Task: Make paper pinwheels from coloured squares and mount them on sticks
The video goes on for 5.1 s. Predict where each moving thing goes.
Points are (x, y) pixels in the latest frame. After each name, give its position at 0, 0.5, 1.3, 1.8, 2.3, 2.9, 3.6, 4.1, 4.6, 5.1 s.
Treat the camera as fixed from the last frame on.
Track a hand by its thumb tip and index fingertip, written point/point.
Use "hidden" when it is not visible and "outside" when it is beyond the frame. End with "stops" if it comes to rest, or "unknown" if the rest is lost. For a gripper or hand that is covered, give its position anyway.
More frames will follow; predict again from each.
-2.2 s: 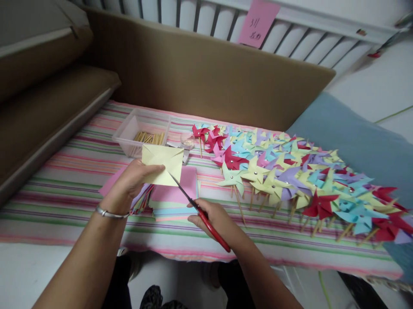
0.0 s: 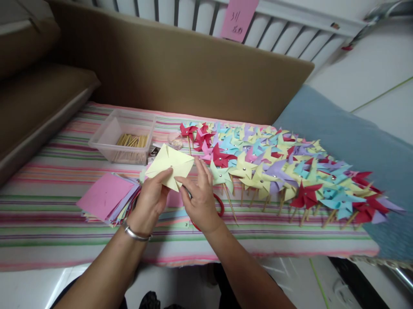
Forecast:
yellow paper square (pinwheel head): (170, 167) (170, 167) (183, 173) (181, 174) (182, 179) (189, 185) (178, 178) (170, 173) (181, 180) (181, 181)
left hand: (175, 169)/(170, 158) (175, 169)/(170, 160) (185, 176)/(185, 171) (184, 177)/(185, 174) (185, 181)/(183, 171) (192, 188)/(191, 179) unknown
right hand: (186, 186)/(175, 179) (179, 186)/(175, 186) (186, 179)/(186, 182) (186, 180)/(188, 182) (189, 179)/(191, 170) (191, 186)/(193, 166) (189, 191)/(179, 177) (181, 189)/(177, 189) (185, 185)/(183, 188) (185, 186)/(184, 188)

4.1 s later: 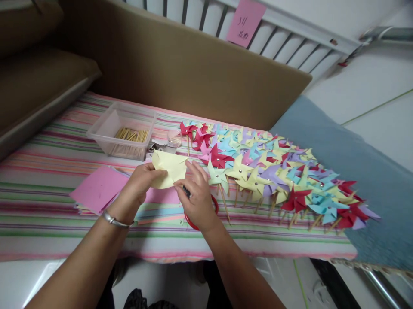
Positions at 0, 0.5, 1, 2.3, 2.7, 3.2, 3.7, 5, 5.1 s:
yellow paper square (pinwheel head): (169, 169) (179, 177) (180, 178) (192, 184) (191, 181) (180, 177) (166, 172) (177, 180) (177, 180)
left hand: (170, 173)/(168, 169) (182, 182)/(181, 177) (184, 183)/(183, 178) (191, 190)/(190, 186) (193, 184)/(193, 179) (182, 176)/(179, 173) (169, 171)/(165, 170) (183, 182)/(180, 180) (182, 182)/(180, 180)
right hand: (179, 186)/(175, 186) (182, 183)/(181, 185) (183, 183)/(182, 185) (193, 182)/(194, 167) (193, 178)/(197, 165) (188, 178)/(192, 165) (180, 185)/(172, 184) (182, 183)/(183, 185) (182, 183)/(182, 185)

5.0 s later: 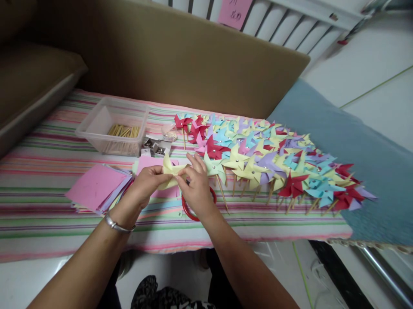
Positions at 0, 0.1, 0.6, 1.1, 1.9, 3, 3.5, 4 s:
yellow paper square (pinwheel head): (172, 173) (172, 174) (178, 182) (184, 176) (159, 168) (171, 173) stops
left hand: (177, 175)/(175, 174) (177, 175)/(174, 174) (180, 187)/(177, 187) (184, 174)/(182, 166) (164, 166)/(158, 166) (175, 173)/(172, 171) (176, 174)/(173, 174) (175, 173)/(172, 171)
right hand: (177, 176)/(178, 178) (177, 176)/(177, 178) (182, 184)/(178, 162) (186, 175)/(190, 161) (178, 178)/(177, 161) (176, 176)/(176, 179) (177, 176)/(177, 180) (184, 169)/(187, 159)

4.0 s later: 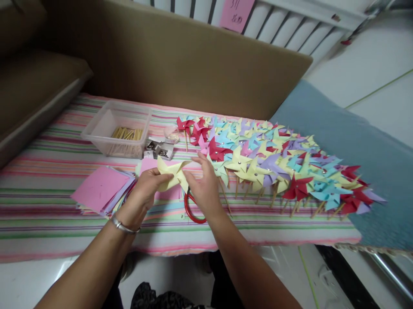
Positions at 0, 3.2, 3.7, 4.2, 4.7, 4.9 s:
yellow paper square (pinwheel head): (174, 174) (84, 146) (77, 150) (80, 153) (142, 165) (160, 166)
small metal pin: hidden hidden (161, 182) (162, 178) (163, 172) (170, 171)
left hand: (177, 175)/(174, 173) (89, 153)/(80, 152) (82, 154)/(67, 162) (85, 158)/(77, 160) (145, 166)/(145, 163) (166, 167)/(165, 164)
right hand: (186, 171)/(189, 161) (162, 148)/(161, 149) (167, 177)/(165, 181) (163, 187)/(158, 187) (167, 173)/(165, 174) (172, 173)/(169, 173)

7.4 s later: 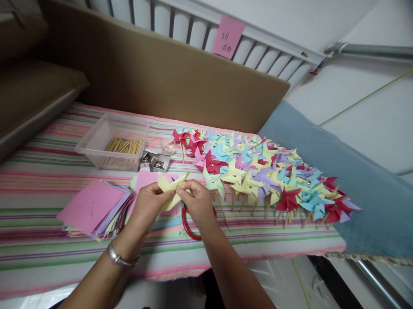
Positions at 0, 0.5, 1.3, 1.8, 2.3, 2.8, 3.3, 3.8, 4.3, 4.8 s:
yellow paper square (pinwheel head): (173, 189) (175, 189) (143, 188) hidden outside (81, 215) (195, 195) (208, 195) (200, 194) (197, 194)
thin wooden stick: hidden hidden hidden hidden hidden (137, 178) (192, 186) (200, 184) (193, 185) (188, 184)
left hand: (181, 189)/(177, 185) (181, 190)/(178, 183) (165, 186)/(163, 182) (88, 196)/(96, 190) (66, 195)/(84, 188) (137, 203)/(137, 202) (186, 195)/(186, 195) (189, 193)/(190, 192) (181, 191)/(185, 190) (179, 190)/(181, 190)
right hand: (178, 189)/(179, 191) (180, 189)/(180, 189) (191, 180)/(193, 176) (110, 153)/(108, 156) (104, 144)/(104, 146) (152, 181)/(154, 179) (190, 192)/(189, 189) (195, 189)/(193, 189) (188, 193)/(186, 189) (187, 196)/(183, 188)

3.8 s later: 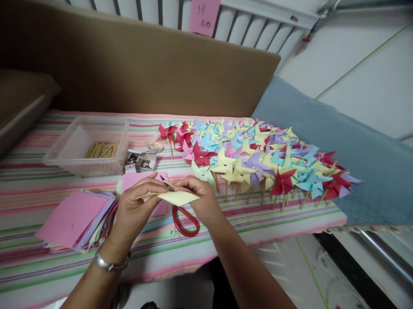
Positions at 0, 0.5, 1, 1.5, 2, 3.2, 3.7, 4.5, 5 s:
yellow paper square (pinwheel head): (173, 197) (166, 198) (163, 197) (161, 193) (144, 183) hidden hidden (160, 144) (160, 144)
thin wooden stick: (170, 185) (163, 186) (159, 186) hidden hidden hidden hidden (162, 159) (162, 159)
left hand: (167, 193)/(168, 192) (159, 192)/(162, 191) (157, 192)/(158, 191) (157, 189)/(154, 192) (145, 182)/(139, 179) (110, 174)/(109, 164) (110, 178)/(109, 168) outside outside
right hand: (175, 188)/(173, 188) (169, 193)/(165, 189) (168, 196)/(161, 188) (170, 191)/(161, 192) (167, 194)/(162, 193) unknown

